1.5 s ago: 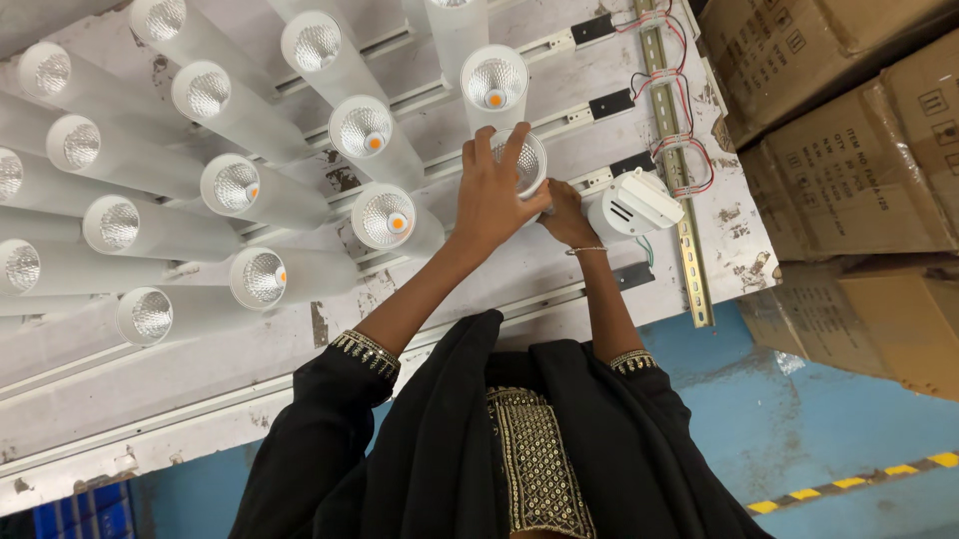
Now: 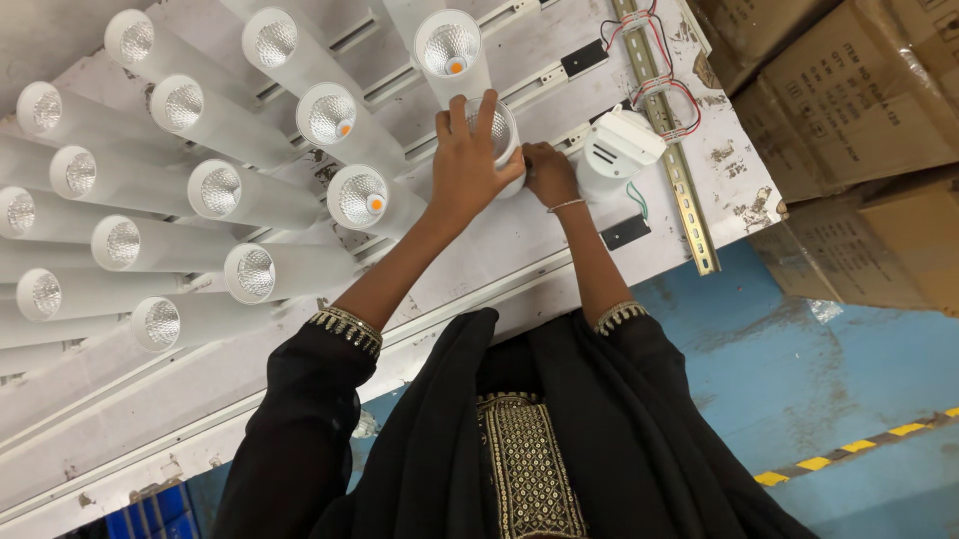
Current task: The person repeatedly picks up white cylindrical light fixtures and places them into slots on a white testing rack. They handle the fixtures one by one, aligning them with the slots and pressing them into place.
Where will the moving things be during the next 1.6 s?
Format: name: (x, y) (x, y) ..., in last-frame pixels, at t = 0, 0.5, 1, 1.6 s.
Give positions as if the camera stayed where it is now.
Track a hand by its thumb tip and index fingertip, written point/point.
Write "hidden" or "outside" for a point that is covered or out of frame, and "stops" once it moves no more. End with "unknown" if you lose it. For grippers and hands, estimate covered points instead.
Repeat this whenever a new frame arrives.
left hand: (525, 147)/(495, 77) (526, 146)/(497, 76) (525, 147)/(488, 76) (514, 305)/(499, 265)
right hand: (513, 166)/(514, 151) (504, 185)/(525, 150) (508, 204)/(522, 175) (612, 167)/(647, 105)

